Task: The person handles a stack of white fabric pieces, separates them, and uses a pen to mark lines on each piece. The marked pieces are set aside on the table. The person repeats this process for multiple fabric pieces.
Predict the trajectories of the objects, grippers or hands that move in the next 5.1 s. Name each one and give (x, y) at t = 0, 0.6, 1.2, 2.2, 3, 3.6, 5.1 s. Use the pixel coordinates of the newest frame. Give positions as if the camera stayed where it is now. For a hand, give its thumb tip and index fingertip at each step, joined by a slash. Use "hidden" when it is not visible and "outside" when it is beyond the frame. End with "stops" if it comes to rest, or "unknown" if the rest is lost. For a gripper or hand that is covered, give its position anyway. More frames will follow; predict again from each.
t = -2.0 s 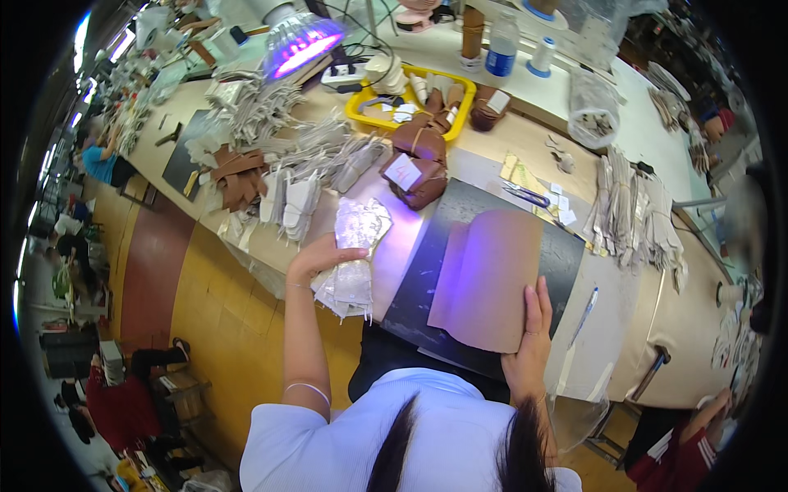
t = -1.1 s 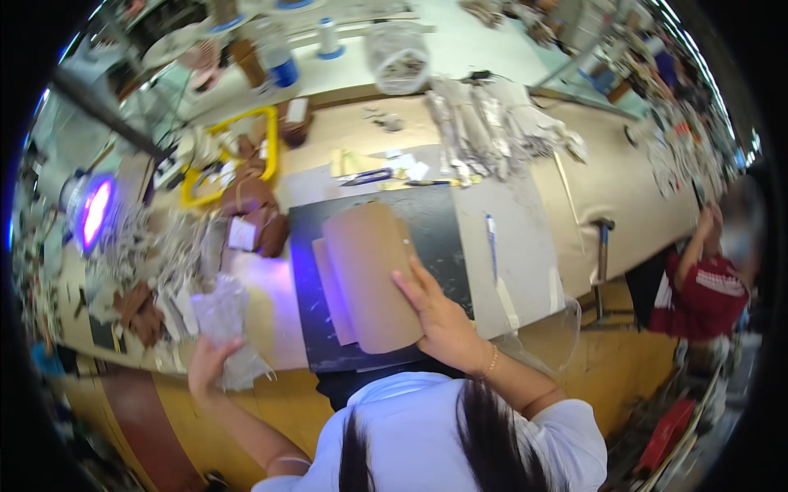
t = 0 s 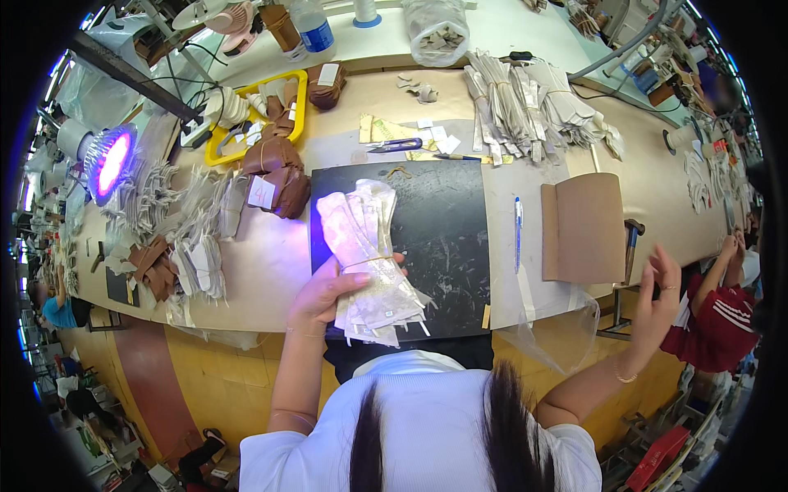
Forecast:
stack of white fabric pieces: (368, 263) (379, 282) (400, 294) (413, 257) (372, 241) (385, 230) (385, 230)
rubber band: (368, 261) (384, 286) (500, 187) (518, 178) stops
grey strip with brown edge: hidden hidden hidden hidden (645, 159) (635, 156) (543, 264)
left hand: (367, 278)/(380, 240) (384, 302)/(393, 266) (378, 323)/(399, 275) (382, 256)/(386, 229) (354, 266)/(350, 233) (358, 252)/(338, 192) (509, 282)/(519, 260)
right hand: (638, 271)/(651, 245) (407, 285)/(415, 281) (497, 184)/(503, 188) (408, 272)/(401, 241) (626, 187)/(621, 181) (644, 173)/(644, 170) (532, 274)/(544, 240)

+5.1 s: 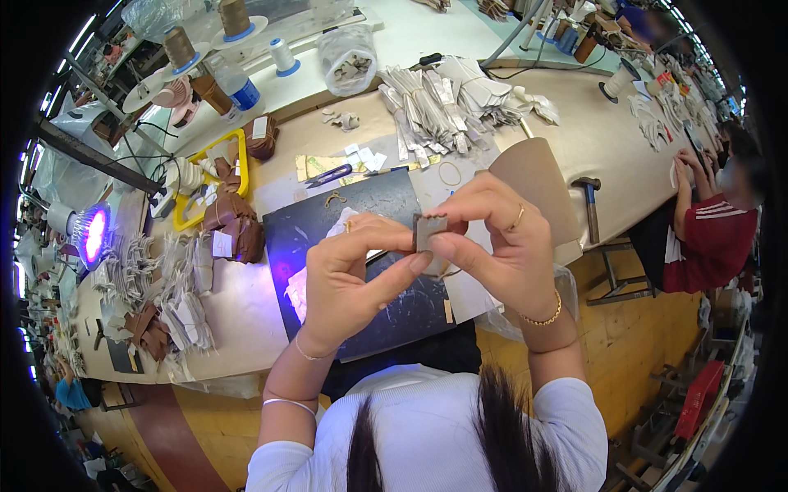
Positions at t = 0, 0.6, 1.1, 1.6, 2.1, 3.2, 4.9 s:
grey strip with brown edge: (430, 236) (422, 245) (421, 241) (420, 246) (413, 248) (416, 230) hidden
left hand: (421, 265)/(420, 241) (418, 267)/(417, 241) (420, 266)/(418, 246) (411, 241)/(407, 234) (399, 227)/(394, 225) (385, 204)/(381, 200) (339, 275)/(316, 242)
right hand: (430, 250)/(426, 214) (421, 248)/(424, 219) (421, 244)/(422, 214) (446, 204)/(422, 205) (443, 258)/(430, 253) (454, 299)/(452, 275) (534, 233)/(525, 202)

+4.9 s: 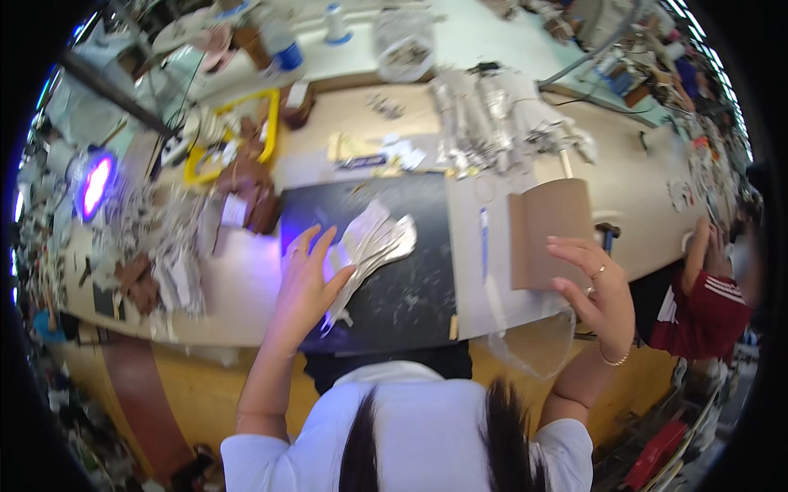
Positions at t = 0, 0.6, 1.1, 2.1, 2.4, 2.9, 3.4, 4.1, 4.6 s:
stack of white fabric pieces: (366, 252) (366, 251) (360, 274) (336, 256) (334, 255) (329, 267) (336, 271) (344, 276) (314, 284)
white fabric piece: hidden hidden hidden (332, 257) (329, 255) (397, 244) (359, 245) stops
white fabric piece: hidden hidden hidden hidden hidden (322, 262) (332, 268) (332, 268) (334, 299)
left hand: (353, 267)/(335, 228) (379, 277)/(356, 234) (370, 298)/(356, 245) (339, 268)/(345, 238) (346, 279)/(350, 241) (331, 287)/(336, 249) (346, 289)/(345, 257) (355, 299)/(350, 264) (316, 287)/(319, 267)
right hand: (561, 272)/(562, 240) (457, 233)/(455, 209) (428, 255)/(426, 237) (360, 282)/(365, 247) (361, 285)/(369, 266) (416, 251)/(424, 236) (354, 277)/(359, 264) (349, 275)/(350, 258) (356, 318)/(352, 314)

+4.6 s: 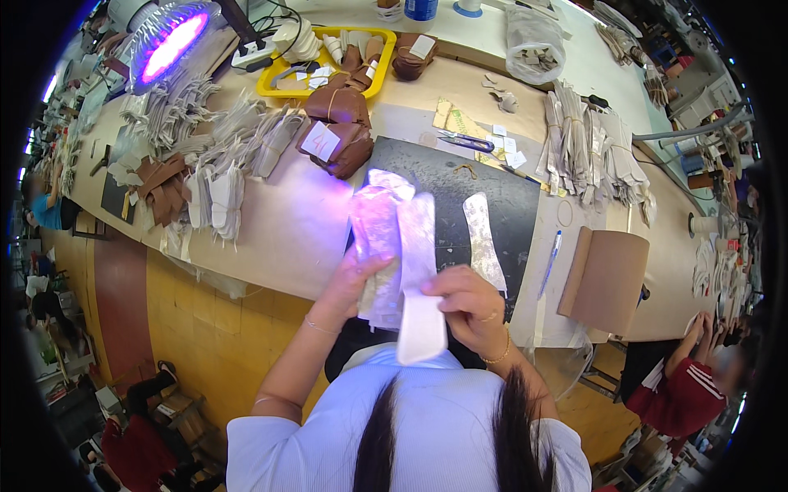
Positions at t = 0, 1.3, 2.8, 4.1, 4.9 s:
stack of white fabric pieces: (379, 248) (379, 286) (381, 266) (381, 254) (388, 254)
white fabric piece: (420, 278) hidden (422, 253) hidden hidden
white fabric piece: hidden (396, 282) (504, 258) (479, 246) (479, 246)
white fabric piece: hidden hidden hidden (394, 257) (432, 294)
left hand: (386, 254)/(388, 232) (351, 275)/(395, 257) (376, 284)/(399, 253) (381, 281)/(383, 246) (391, 283)/(393, 245)
right hand: (432, 304)/(440, 301) (393, 252)/(405, 239) (492, 259)/(488, 245) (401, 274)/(410, 265) (432, 293)/(462, 242)

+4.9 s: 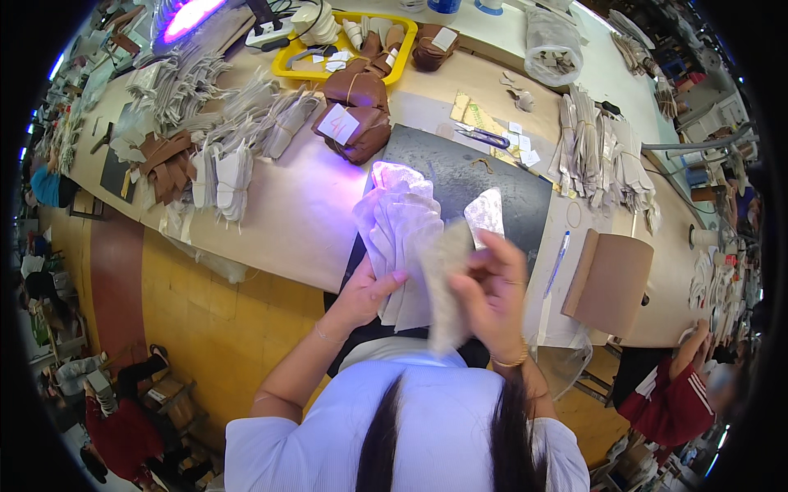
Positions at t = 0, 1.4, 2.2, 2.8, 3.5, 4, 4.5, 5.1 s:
stack of white fabric pieces: (399, 244) (407, 250) (402, 255) (407, 263) (292, 249) (361, 258) (376, 229) (375, 253)
white fabric piece: (446, 285) (492, 239) hidden hidden hidden hidden hidden hidden
white fabric piece: hidden hidden hidden (419, 264) (464, 301) (469, 235) stops
white fabric piece: hidden hidden hidden hidden hidden hidden (375, 289) (394, 355)
left hand: (402, 273)/(404, 235) (401, 261)/(412, 239) (400, 277)/(404, 245) (406, 281)/(414, 251) (281, 247)/(295, 228) (354, 269)/(366, 243) (360, 259)/(383, 240) (350, 250)/(378, 237)
right hand: (447, 285)/(480, 234) (429, 306)/(434, 300) (449, 239)/(462, 198) (424, 264)/(440, 244) (458, 254)/(462, 206) (381, 240)/(376, 205) (390, 262)/(394, 238) (428, 381)/(436, 356)

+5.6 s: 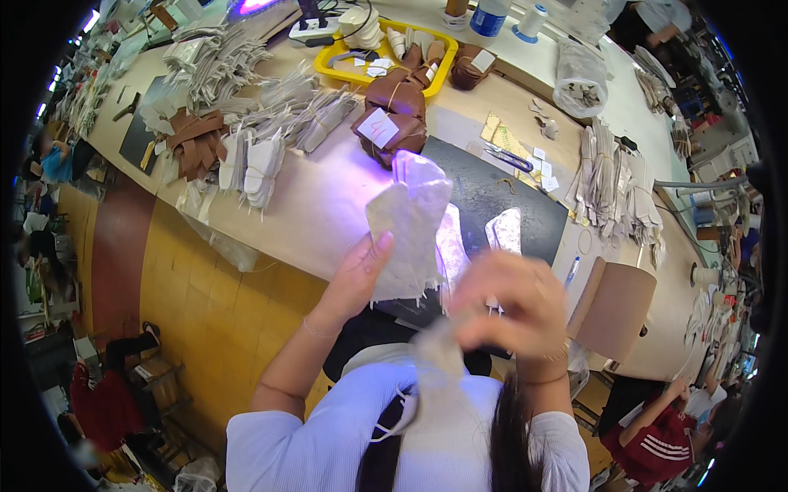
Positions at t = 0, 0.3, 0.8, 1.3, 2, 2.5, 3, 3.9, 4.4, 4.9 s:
stack of white fabric pieces: (408, 230) (417, 248) (409, 224) (432, 230) (375, 229) (452, 273) (461, 260) (457, 266) (466, 225) (436, 226)
white fabric piece: hidden (411, 287) (436, 379) hidden hidden hidden hidden hidden hidden hidden
white fabric piece: hidden hidden hidden (432, 261) (547, 310) hidden hidden hidden hidden hidden
left hand: (382, 233)/(402, 224) (400, 266)/(419, 242) (399, 236)/(403, 207) (414, 259)/(428, 233) (366, 224)/(378, 209) (427, 255)/(446, 248) (437, 218)/(453, 183) (424, 297)/(431, 297) (471, 261)/(459, 231) (421, 250)/(424, 224)
right hand: (448, 346)/(449, 304) (420, 258)/(420, 214) (477, 360)/(476, 339) (458, 254)/(465, 229) (547, 268)/(546, 259) (463, 275)/(461, 245) (456, 279)/(463, 261) (443, 230)/(444, 202) (469, 227)/(483, 187) (544, 226)/(552, 212)

